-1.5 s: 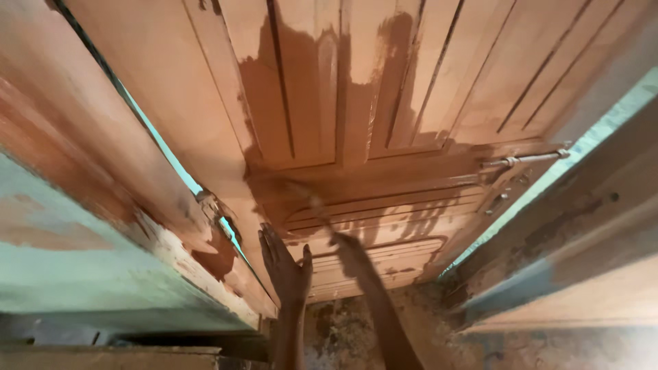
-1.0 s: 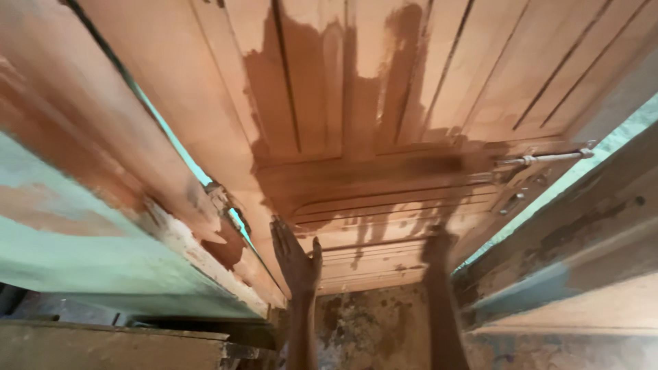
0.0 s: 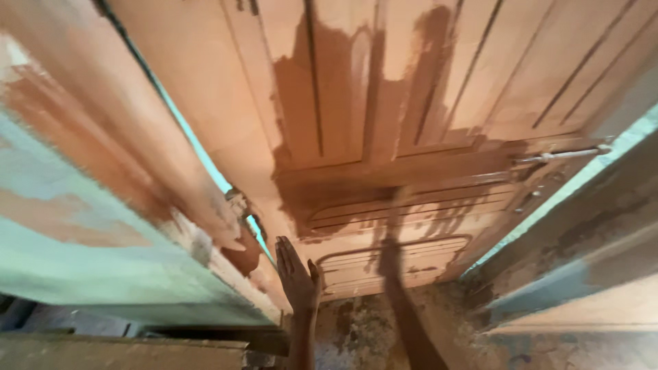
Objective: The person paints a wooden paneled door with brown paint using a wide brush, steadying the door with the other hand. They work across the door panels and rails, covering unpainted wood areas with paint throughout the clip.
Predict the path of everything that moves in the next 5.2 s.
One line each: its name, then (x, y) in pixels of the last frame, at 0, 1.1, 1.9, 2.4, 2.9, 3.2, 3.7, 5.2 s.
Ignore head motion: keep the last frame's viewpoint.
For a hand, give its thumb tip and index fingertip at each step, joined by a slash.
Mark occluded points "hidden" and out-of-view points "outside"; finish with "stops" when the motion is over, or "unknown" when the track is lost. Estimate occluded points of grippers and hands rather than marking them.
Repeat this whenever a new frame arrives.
wide paintbrush: (396, 213) (375, 216) (310, 252) (354, 244) (300, 189) (296, 195) (292, 157) (302, 170)
left hand: (309, 254)/(282, 232) (367, 246)/(338, 226) (325, 273)/(290, 255) (299, 256)/(269, 229) (291, 228)/(258, 201) (286, 214)/(257, 184) (278, 216)/(259, 181) (279, 203)/(264, 167)
right hand: (387, 227)/(376, 236) (385, 247)/(377, 251) (328, 266)/(325, 271) (351, 272)/(347, 271) (307, 216)/(299, 217) (303, 241)/(302, 231) (298, 192)/(304, 165) (315, 213)/(314, 172)

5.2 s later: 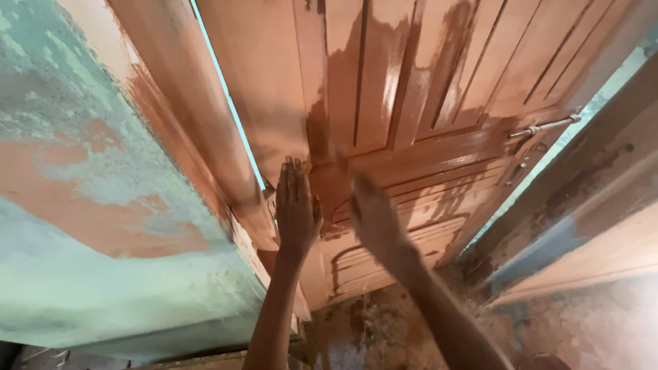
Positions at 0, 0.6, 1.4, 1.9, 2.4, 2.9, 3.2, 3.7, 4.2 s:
wide paintbrush: (339, 159) (329, 177) (325, 159) (340, 159) (331, 132) (327, 190) (309, 117) (330, 204) (329, 223)
left hand: (312, 197)/(298, 163) (307, 198)/(290, 171) (309, 200)/(289, 169) (315, 201)/(298, 169) (308, 200)/(285, 170) (309, 206)/(285, 178) (304, 207)/(283, 181) (296, 226)/(277, 195) (317, 233)/(293, 204)
right hand: (354, 199)/(353, 159) (350, 223)/(336, 180) (343, 214)/(329, 171) (352, 202)/(346, 172) (326, 196)/(326, 162) (326, 239)/(330, 205) (304, 185)/(301, 163) (327, 248)/(328, 219) (347, 243)/(338, 244)

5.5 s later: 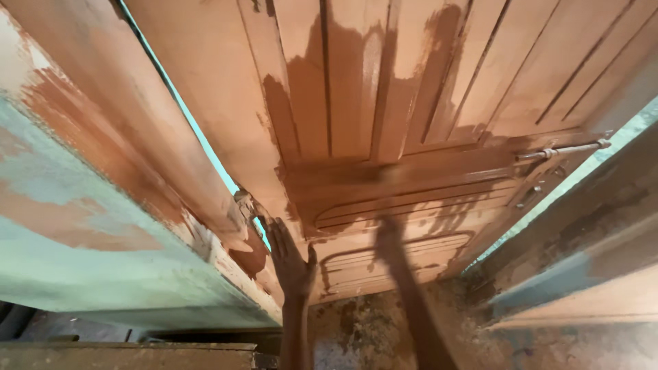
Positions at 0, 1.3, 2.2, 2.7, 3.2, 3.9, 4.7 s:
wide paintbrush: (388, 192) (424, 191) (364, 218) (409, 191) (320, 208) (318, 222) (316, 219)
right hand: (379, 222)/(372, 210) (411, 213)/(410, 214) (370, 251)/(372, 248) (384, 207)/(388, 210) (321, 244)/(315, 236) (333, 241)/(334, 244) (319, 243)/(324, 242)

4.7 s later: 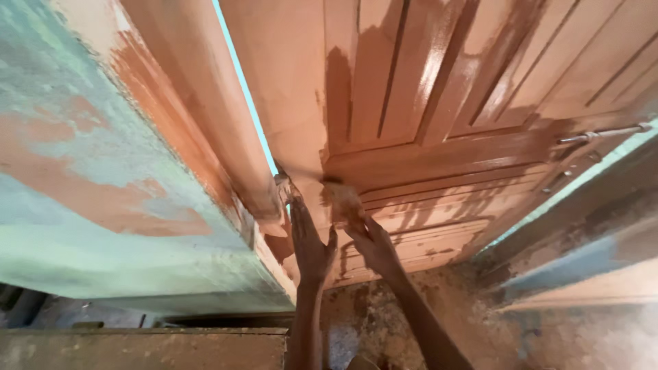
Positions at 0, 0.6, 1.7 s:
wide paintbrush: (347, 203) (340, 218) (352, 131)
left hand: (334, 223)/(300, 200) (333, 233)/(302, 204) (337, 201)/(311, 172)
right hand: (352, 228)/(355, 227) (340, 250)/(351, 238) (344, 169)/(364, 140)

